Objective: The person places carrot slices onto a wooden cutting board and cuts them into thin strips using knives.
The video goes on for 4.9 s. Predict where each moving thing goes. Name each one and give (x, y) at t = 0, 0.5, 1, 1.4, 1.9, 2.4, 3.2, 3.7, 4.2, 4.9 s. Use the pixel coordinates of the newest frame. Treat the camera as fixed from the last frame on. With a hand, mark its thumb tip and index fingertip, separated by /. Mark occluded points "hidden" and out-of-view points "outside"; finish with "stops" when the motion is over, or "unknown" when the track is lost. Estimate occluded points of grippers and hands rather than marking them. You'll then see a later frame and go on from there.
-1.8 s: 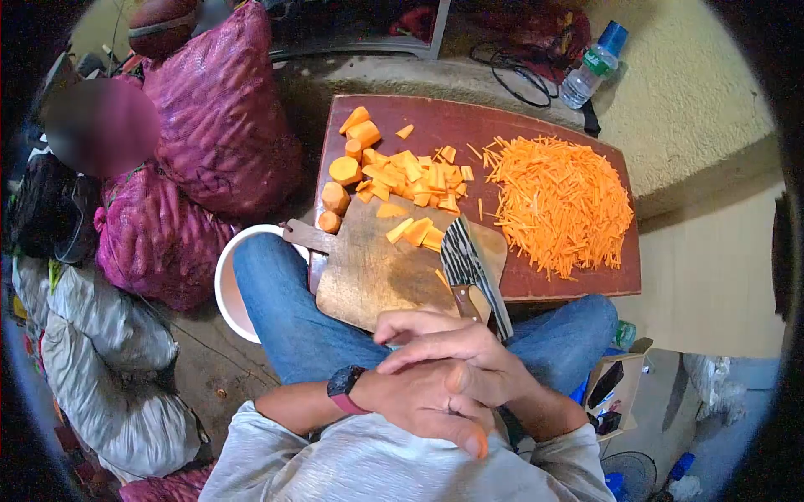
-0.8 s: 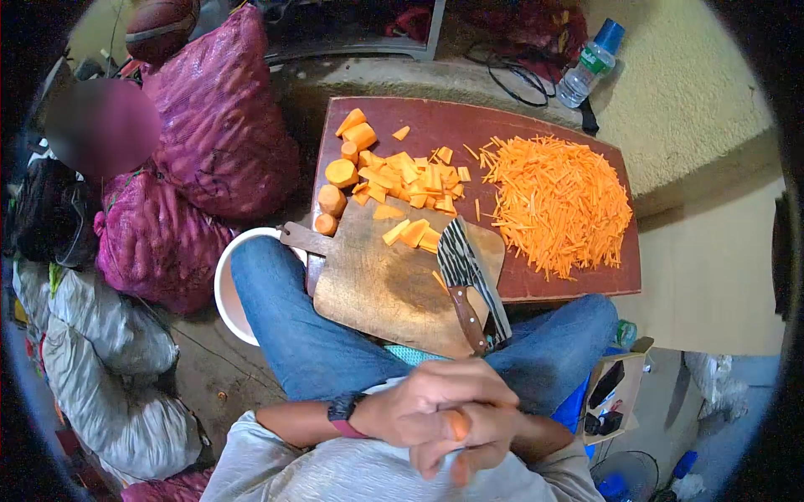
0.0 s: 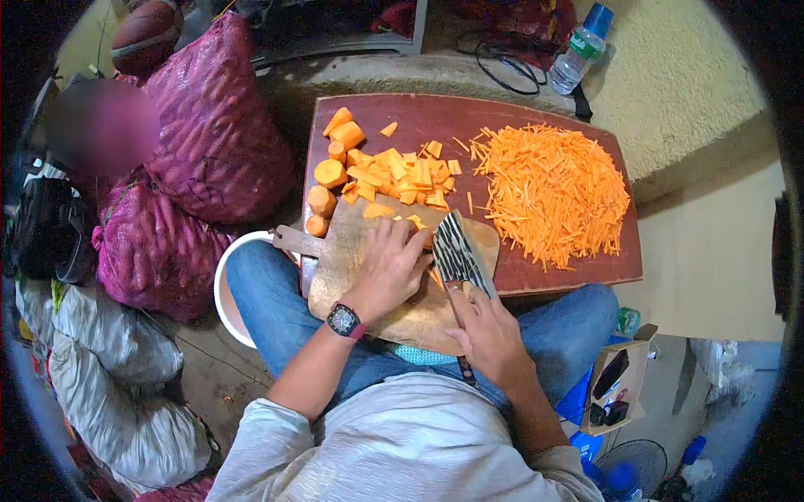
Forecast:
knife with striped blade and wooden handle: (459, 270) (487, 267) (481, 303) (529, 254) (463, 306) (461, 304) (460, 315) (482, 292) (478, 273) (454, 304)
flat carrot slice: hidden hidden hidden hidden (407, 271) (411, 278) (392, 254) (427, 249) (426, 250) (413, 286)
flat carrot slice: hidden hidden hidden hidden (415, 283) (416, 285) (358, 252) stops
left hand: (425, 260)/(427, 235) (406, 242)/(415, 226) (400, 242)/(423, 215) (406, 242)/(427, 221) (392, 295)/(409, 271) (391, 296)/(407, 268) (379, 270)/(381, 250) (410, 272)/(419, 254) (383, 262)/(391, 241) (408, 306)/(420, 285)
right hand: (454, 327)/(454, 292) (493, 297)/(495, 267) (502, 337)/(500, 311) (534, 282)/(538, 264) (477, 335)/(472, 317) (475, 336)/(473, 314) (474, 344)/(471, 320) (496, 326)/(497, 300) (492, 302)/(490, 274) (467, 342)/(468, 309)

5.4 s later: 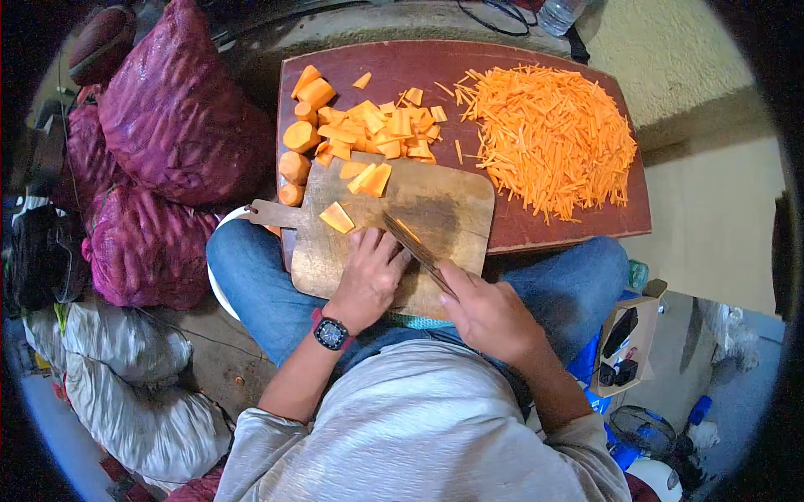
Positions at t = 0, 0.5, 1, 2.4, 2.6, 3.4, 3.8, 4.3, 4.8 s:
knife with striped blade and wooden handle: (425, 256) (423, 257) (427, 264) (409, 246) (421, 255) (405, 244) (401, 243) (428, 267) (410, 252)
left hand: (399, 270)/(408, 247) (400, 269)/(409, 246) (401, 273)/(408, 250) (400, 271)/(407, 248) (397, 269)/(402, 246) (394, 266)/(399, 241) (395, 274)/(398, 244) (391, 269)/(392, 242) (390, 277)/(391, 245)
right hand: (443, 300)/(442, 264) (446, 303)/(445, 269) (445, 304)/(443, 272) (431, 283)/(427, 254) (440, 287)/(435, 263) (426, 278)/(422, 250) (426, 278)/(422, 252) (448, 297)/(443, 270) (436, 283)/(432, 260)

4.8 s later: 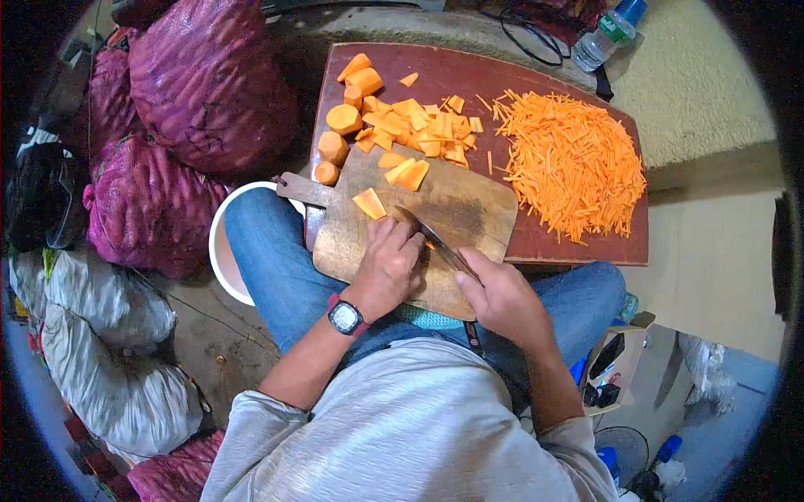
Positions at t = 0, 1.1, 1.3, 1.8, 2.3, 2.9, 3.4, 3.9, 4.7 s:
knife with striped blade and wooden handle: (442, 246) (454, 273) (523, 226) (496, 239) (467, 265) (447, 252) (457, 267) (437, 246) (447, 258)
flat carrot slice: (428, 246) (447, 253) hidden hidden hidden hidden hidden hidden hidden
flat carrot slice: (369, 203) (369, 203) (376, 211) (391, 221) (438, 247) (438, 243) (445, 248) (435, 238) (441, 238)
left hand: (413, 269)/(420, 238) (394, 231)/(394, 220) (383, 222)/(377, 198) (399, 231)/(388, 204) (431, 271)/(437, 246) (421, 277)/(438, 249) (418, 267)/(432, 244) (420, 270)/(434, 247) (416, 268)/(426, 245)
right hand: (464, 278)/(460, 257) (477, 301)/(472, 283) (533, 248)/(530, 233) (512, 273)/(512, 251) (477, 300)/(477, 277) (465, 294)/(466, 269) (473, 304)/(473, 279) (454, 287)/(455, 262) (464, 292)/(463, 267)

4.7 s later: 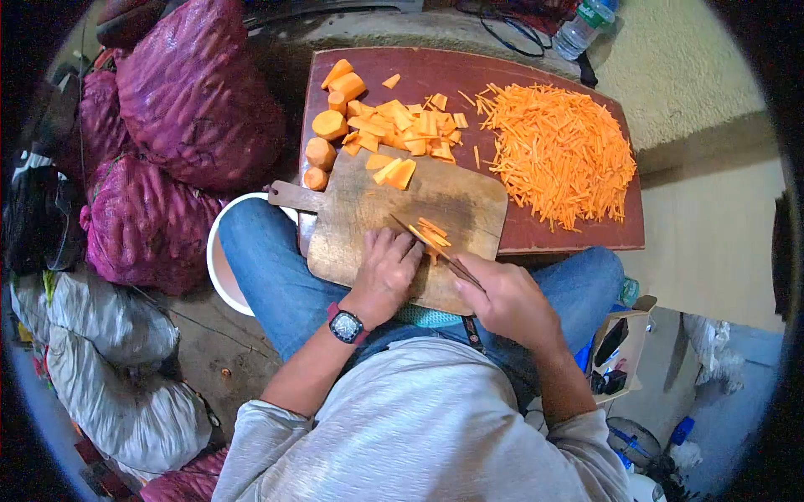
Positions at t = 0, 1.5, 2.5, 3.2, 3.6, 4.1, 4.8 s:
knife with striped blade and wooden handle: (438, 254) (424, 244) (423, 245) (426, 240) (423, 247) (420, 239) (514, 225)
left hand: (410, 266)/(418, 243) (410, 265)/(415, 244) (409, 275)/(414, 249) (407, 266)/(409, 247) (405, 258)/(406, 243) (417, 258)/(411, 245) (395, 237)/(391, 242)
right hand: (457, 285)/(455, 261) (443, 273)/(441, 253) (444, 277)/(447, 256) (445, 270)/(449, 258) (442, 278)/(442, 261) (438, 267)/(439, 255) (509, 242)/(509, 230)

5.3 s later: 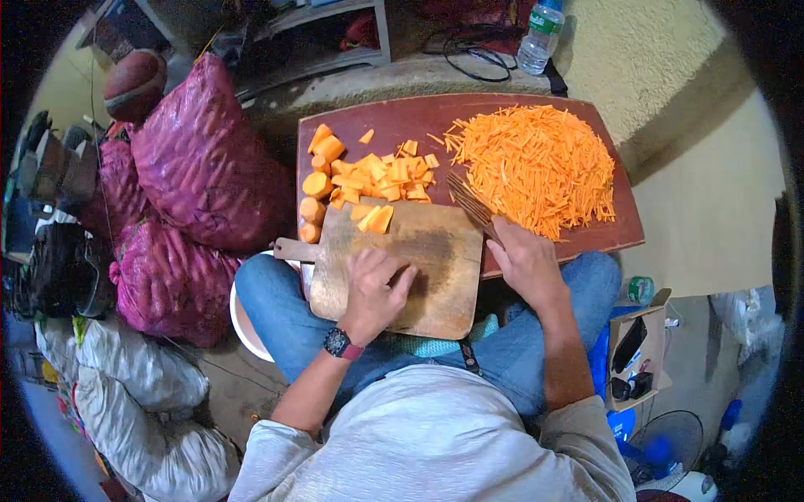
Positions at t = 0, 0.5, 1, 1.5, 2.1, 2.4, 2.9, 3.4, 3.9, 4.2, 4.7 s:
knife with striped blade and wooden handle: (477, 211) (501, 228) (478, 240) (471, 243) (457, 273) (437, 280) (434, 292) (414, 273) (421, 279) (409, 271) (411, 277)
flat carrot slice: (379, 220) (379, 220) (380, 217) (377, 221) (412, 267) (417, 272) stops
left hand: (410, 271)/(406, 268) (491, 176)/(488, 163) (384, 212)/(381, 199) (378, 229)/(381, 207) (403, 287)/(404, 274) (413, 293)/(411, 283) (409, 299)/(416, 282) stops
right hand: (492, 245)/(498, 223) (508, 256)/(505, 232) (495, 269)/(500, 254) (487, 271)/(494, 259) (477, 301)/(476, 275) (449, 304)/(451, 286) (456, 330)/(454, 304) (436, 310)/(434, 287) (440, 315)/(437, 294) (432, 304)/(431, 285) (432, 313)/(428, 290)

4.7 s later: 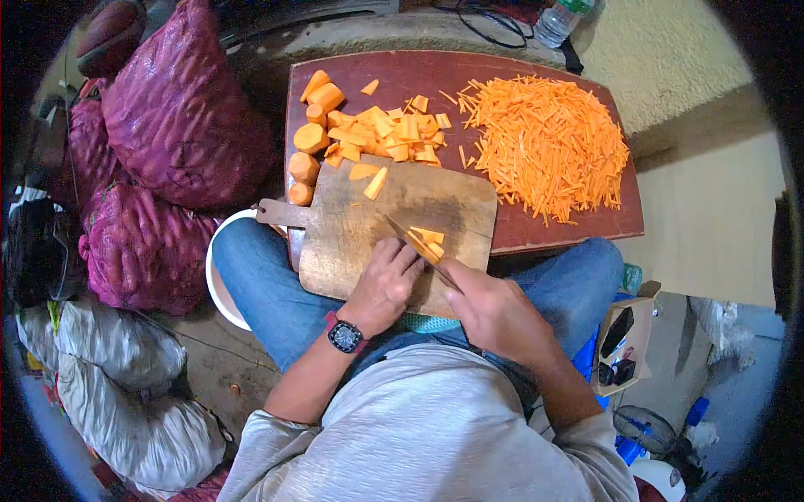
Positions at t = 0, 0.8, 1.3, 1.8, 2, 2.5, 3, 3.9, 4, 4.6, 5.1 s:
knife with striped blade and wooden handle: (425, 254) (434, 262) (417, 250) (426, 254) (418, 253) (423, 255) (418, 253) (421, 254) (422, 242) (471, 250) (455, 269)
left hand: (414, 279)/(423, 256) (413, 279)/(421, 255) (414, 278)/(422, 253) (413, 281)/(419, 256) (414, 281)/(421, 255) (413, 280)/(420, 257) (413, 280)/(420, 259) (408, 287)/(418, 256) (407, 287)/(417, 258) (406, 264)/(415, 247) (408, 278)/(423, 253)
right hand: (447, 297)/(443, 269) (450, 296)/(447, 272) (444, 288)/(442, 266) (448, 289)/(446, 273) (443, 291)/(443, 267) (442, 290)/(441, 270) (440, 287)/(443, 272) (442, 284)/(441, 267) (446, 283)/(441, 260) (485, 283)/(481, 266) (473, 304)/(473, 280)

